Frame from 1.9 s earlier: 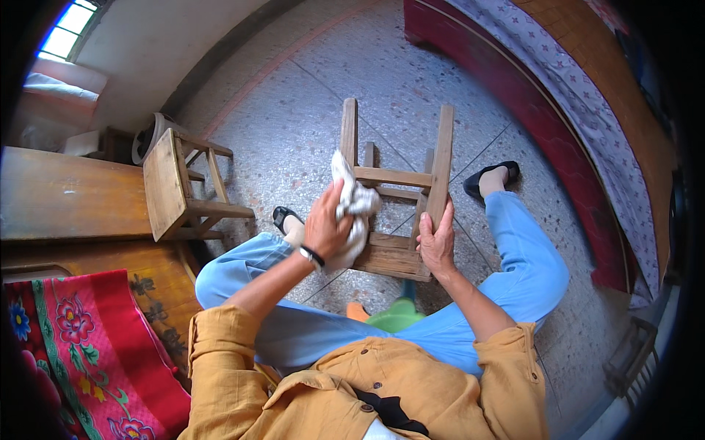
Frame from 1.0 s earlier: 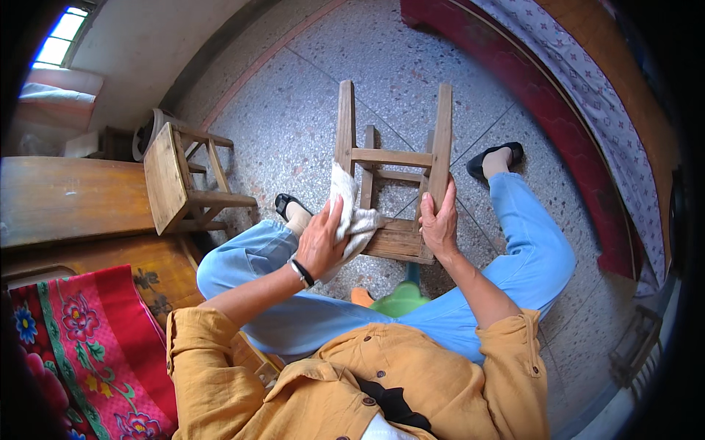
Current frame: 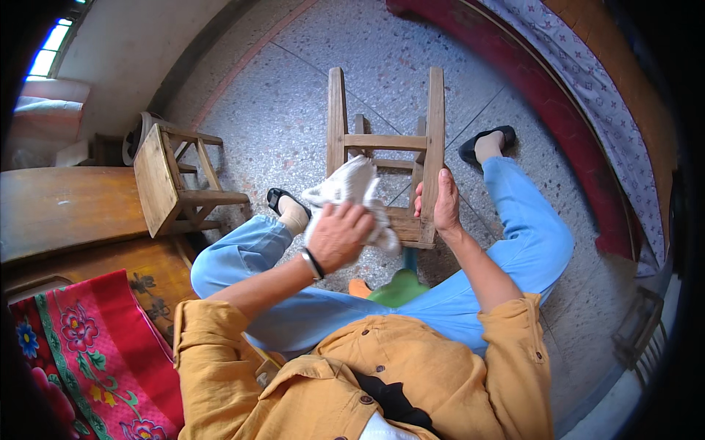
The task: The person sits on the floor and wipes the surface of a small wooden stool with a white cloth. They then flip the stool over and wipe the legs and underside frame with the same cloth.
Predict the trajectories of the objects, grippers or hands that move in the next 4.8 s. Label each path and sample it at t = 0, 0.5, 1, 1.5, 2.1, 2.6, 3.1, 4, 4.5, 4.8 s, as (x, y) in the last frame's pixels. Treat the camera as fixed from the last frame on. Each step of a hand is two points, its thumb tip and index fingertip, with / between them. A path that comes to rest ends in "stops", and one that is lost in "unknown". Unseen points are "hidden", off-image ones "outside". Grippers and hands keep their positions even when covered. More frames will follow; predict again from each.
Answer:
white cloth: (352, 196) (358, 216) (426, 142) (397, 135) (416, 170) (411, 95) (420, 126) (423, 105) (419, 215) (423, 121)
left hand: (358, 238)/(368, 218) (345, 225)/(356, 208) (418, 166)/(433, 135) (382, 141)/(380, 114) (347, 124)/(321, 98) (343, 127)/(323, 99) stops
right hand: (445, 170)/(426, 170) (440, 169)/(420, 173) (439, 174)/(423, 172) (441, 172)/(462, 147) (419, 210)/(416, 187) (421, 128)/(423, 106) (426, 142)/(428, 117) (431, 119)/(439, 100) (426, 249)/(430, 226) (429, 129)/(437, 110)

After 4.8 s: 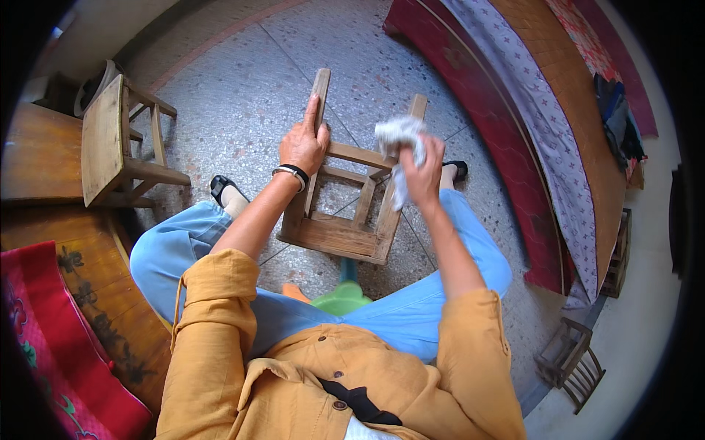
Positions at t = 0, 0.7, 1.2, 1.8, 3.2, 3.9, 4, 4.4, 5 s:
small wooden stool: (352, 183) (348, 181) (339, 179) (313, 160) (330, 170) (338, 169) stops
white cloth: (400, 143) (386, 189) (411, 170) (335, 198) (302, 208) (291, 206) (307, 207) (399, 198) (398, 131)
left hand: (324, 127)/(313, 94) (323, 129)/(312, 95) (307, 126)/(295, 94) (340, 188)/(306, 131) (272, 163)/(279, 163) (283, 159)/(281, 162) (281, 160)/(268, 151) (291, 163)/(262, 142) (285, 173)/(261, 150)
right hand: (404, 152)/(415, 137) (387, 216)/(397, 197) (416, 171)/(415, 164) (330, 213)/(333, 191) (309, 233)/(300, 216) (283, 226)/(275, 215) (307, 237)/(294, 223) (399, 223)/(400, 209) (393, 157)/(394, 144)

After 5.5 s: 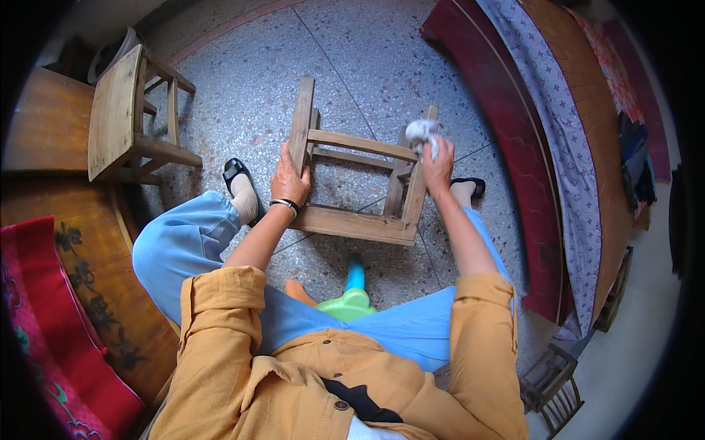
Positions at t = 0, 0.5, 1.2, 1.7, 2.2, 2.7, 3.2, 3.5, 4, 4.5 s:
white cloth: (425, 134) (423, 173) (388, 140) (330, 130) (392, 140) (380, 134) (327, 133) (288, 159) (285, 186) (296, 94)
left hand: (305, 169)/(282, 142) (307, 166)/(285, 141) (307, 168)/(285, 142) (308, 168)/(285, 142) (309, 169)/(286, 142) (307, 168)/(285, 141) (327, 150)/(316, 115) (303, 169)/(287, 140) (300, 209)/(291, 181) (307, 91)/(295, 78)
right hand: (426, 146)/(432, 137) (419, 194)/(423, 181) (398, 167)/(386, 141) (325, 148)/(316, 123) (384, 162)/(382, 138) (387, 164)/(374, 142) (409, 168)/(418, 150) (402, 185)/(426, 165) stops

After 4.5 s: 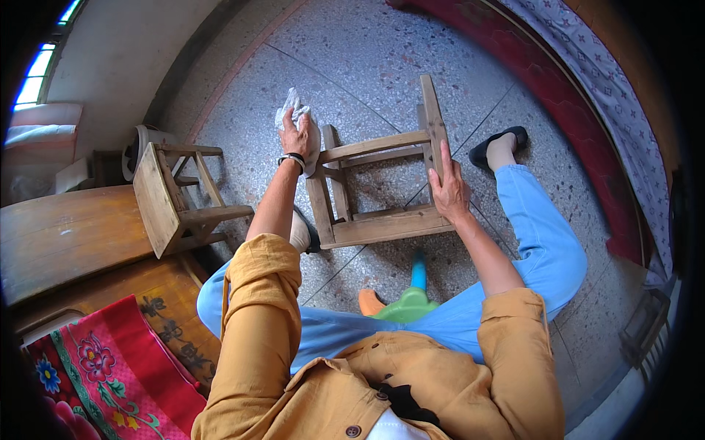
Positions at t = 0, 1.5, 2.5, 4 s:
white cloth: (297, 123) (305, 157) (308, 135) (309, 150)
left hand: (305, 116)/(290, 109) (315, 162)/(300, 147) (310, 132)/(300, 121) (319, 172)/(316, 155)

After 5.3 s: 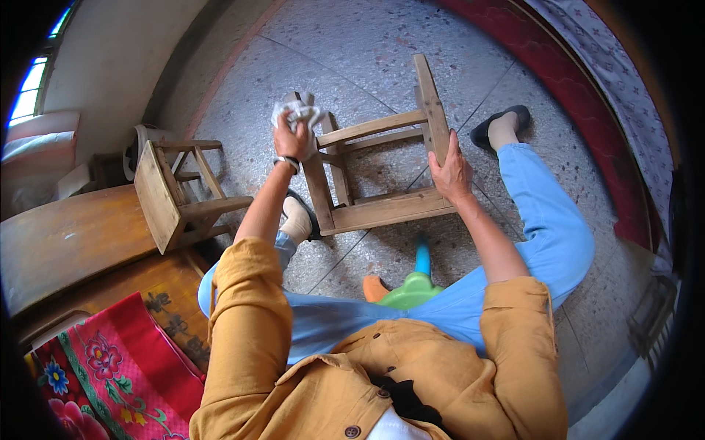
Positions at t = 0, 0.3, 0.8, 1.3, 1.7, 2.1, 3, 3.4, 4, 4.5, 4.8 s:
small wooden stool: (378, 157) (378, 156) (380, 155) (376, 155) (370, 167) (376, 158) (382, 156) (381, 156) (384, 158) (380, 153) (354, 153)
white cloth: (300, 118) (325, 198) (303, 122) (419, 104) (422, 145) (401, 175) (451, 126) (448, 124) (431, 72) (464, 162) (438, 153)
left hand: (302, 123)/(290, 112) (324, 206)/(315, 190) (331, 126)/(323, 115) (437, 134)/(433, 121) (403, 128)/(422, 120) (322, 139)/(303, 126) (331, 169)/(310, 162) (330, 170)/(311, 163) (330, 171)/(310, 161) (331, 170)/(310, 160) (326, 172)/(312, 166)
right hand: (431, 154)/(454, 129) (430, 152)/(453, 128) (430, 152)/(454, 128) (429, 154)/(454, 127) (414, 168)/(417, 130) (390, 203)/(390, 163) (442, 139)/(453, 112) (437, 140)/(449, 100) (422, 76)/(428, 59) (462, 151)/(456, 150) (433, 172)/(432, 154)

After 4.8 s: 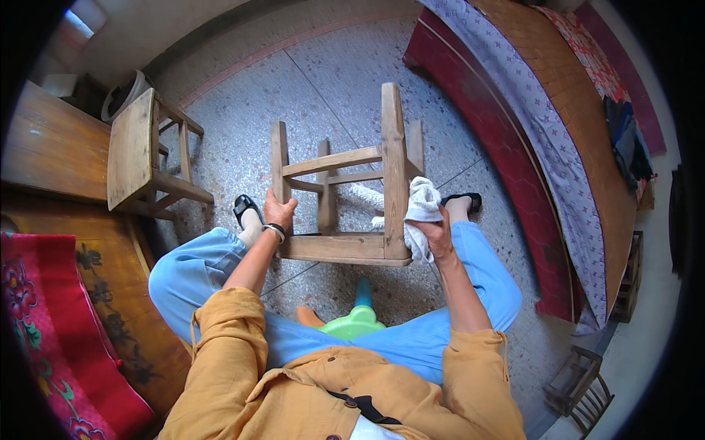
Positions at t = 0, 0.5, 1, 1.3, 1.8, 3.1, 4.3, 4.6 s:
small wooden stool: (343, 189) (378, 192) (354, 180) stops
white cloth: (420, 209) (375, 228) (323, 207) (370, 222) (373, 223) (403, 153) (407, 114) (393, 232)
left hand: (301, 198)/(288, 189) (327, 193)/(325, 188) (325, 151)/(312, 123) (326, 156)/(305, 130) (321, 157)/(310, 139) (330, 163)/(306, 138) (327, 167)/(310, 139) (326, 168)/(309, 140)
right hand: (412, 222)/(413, 209) (356, 242)/(385, 198) (319, 246)/(319, 216) (366, 250)/(368, 231) (382, 246)/(372, 231) (402, 165)/(406, 142) (408, 123)/(408, 100) (385, 235)/(392, 203)

